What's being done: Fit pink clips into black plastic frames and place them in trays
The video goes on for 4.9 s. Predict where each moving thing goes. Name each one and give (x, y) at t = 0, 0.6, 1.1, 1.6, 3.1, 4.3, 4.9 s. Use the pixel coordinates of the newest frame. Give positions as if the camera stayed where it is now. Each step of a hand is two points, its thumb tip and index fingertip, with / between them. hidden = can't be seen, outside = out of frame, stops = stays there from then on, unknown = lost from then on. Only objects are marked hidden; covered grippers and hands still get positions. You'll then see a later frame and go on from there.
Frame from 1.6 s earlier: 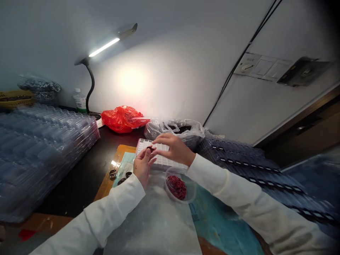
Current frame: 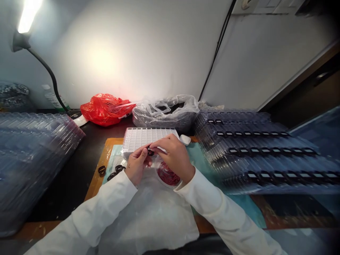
right hand: (152, 149)/(149, 149) (158, 148)/(153, 151) (154, 149)/(152, 150) (168, 154)/(159, 154) (159, 150)/(159, 151) (160, 152)/(157, 154) (164, 155)/(152, 151)

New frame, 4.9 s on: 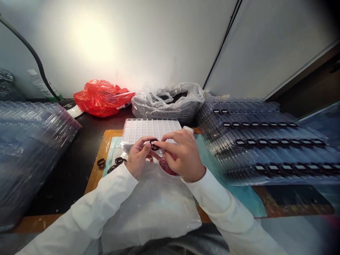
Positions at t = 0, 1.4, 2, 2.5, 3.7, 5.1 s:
black plastic frame: (154, 145) (242, 108) (240, 112) hidden (124, 144) hidden
black plastic frame: hidden hidden hidden hidden (136, 139) (150, 138)
right hand: (167, 147)/(155, 143) (242, 110)/(240, 112) (240, 112)/(237, 112) (241, 100)/(234, 100) (137, 140)/(143, 141) (168, 115)/(167, 116)

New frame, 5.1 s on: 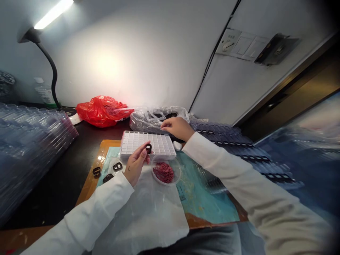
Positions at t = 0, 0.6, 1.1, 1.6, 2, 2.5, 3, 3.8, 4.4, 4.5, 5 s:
right hand: (163, 131)/(162, 131) (155, 150)/(153, 150) (156, 151)/(152, 152) (156, 156)/(148, 149) (161, 167)/(159, 169) (159, 168)/(158, 170) (161, 167)/(158, 168) (161, 167)/(159, 169) (163, 167)/(160, 168) (164, 166)/(160, 167) (164, 160)/(161, 160)

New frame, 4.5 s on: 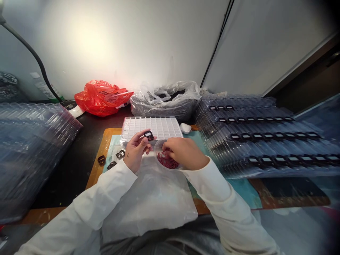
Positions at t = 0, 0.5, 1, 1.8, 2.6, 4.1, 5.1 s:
black plastic frame: (149, 135) (151, 137) (154, 140) (155, 141) (154, 141) (278, 101) hidden
left hand: (148, 137)/(149, 130) (149, 137)/(151, 131) (151, 141)/(156, 134) (154, 143)/(157, 135) (153, 141)/(155, 135) (146, 138)/(151, 136) (153, 167)/(151, 162)
right hand: (169, 151)/(165, 152) (167, 145)/(163, 146) (160, 139)/(158, 140) (159, 139)/(155, 141) (167, 139)/(156, 139) (254, 107)/(250, 109) (231, 100)/(224, 101)

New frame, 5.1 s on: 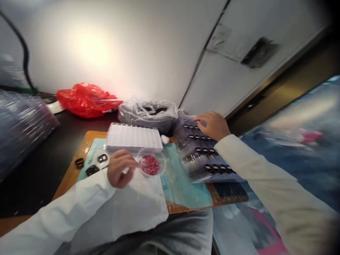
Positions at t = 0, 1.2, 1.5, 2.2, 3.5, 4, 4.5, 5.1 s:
black plastic frame: (102, 158) (126, 136) (134, 146) (133, 146) (135, 148) (132, 144) stops
left hand: (136, 170)/(134, 166) (128, 140)/(137, 137) (132, 144)/(137, 139) (132, 143)/(135, 142) (133, 144)/(136, 144) (129, 143)/(133, 141) (131, 139)/(133, 140) (131, 141)/(133, 140)
right hand: (196, 123)/(192, 123) (129, 137)/(129, 137) (138, 144)/(137, 141) (150, 130)/(151, 127) (139, 144)/(134, 147) (139, 149)/(130, 145) (147, 161)/(144, 164) (145, 150)/(141, 151)

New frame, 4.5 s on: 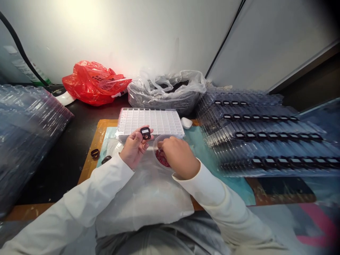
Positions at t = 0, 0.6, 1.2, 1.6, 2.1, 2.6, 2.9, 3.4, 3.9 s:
black plastic frame: (146, 133) (146, 133) (150, 137) (151, 138) (149, 137) (148, 137) (147, 136) (256, 110) (277, 100)
left hand: (143, 127)/(147, 127) (144, 129)/(146, 127) (145, 135)/(151, 130) (147, 137)/(152, 131) (145, 135)/(151, 132) (144, 134)/(149, 131) (144, 135)/(148, 130) (138, 132)/(149, 131) (141, 133)/(150, 135)
right hand: (165, 150)/(162, 154) (162, 140)/(157, 140) (155, 135)/(153, 135) (153, 138)/(151, 137) (162, 132)/(154, 131) (159, 139)/(150, 133) (151, 144)/(148, 143) (267, 103)/(260, 104) (269, 101)/(266, 101)

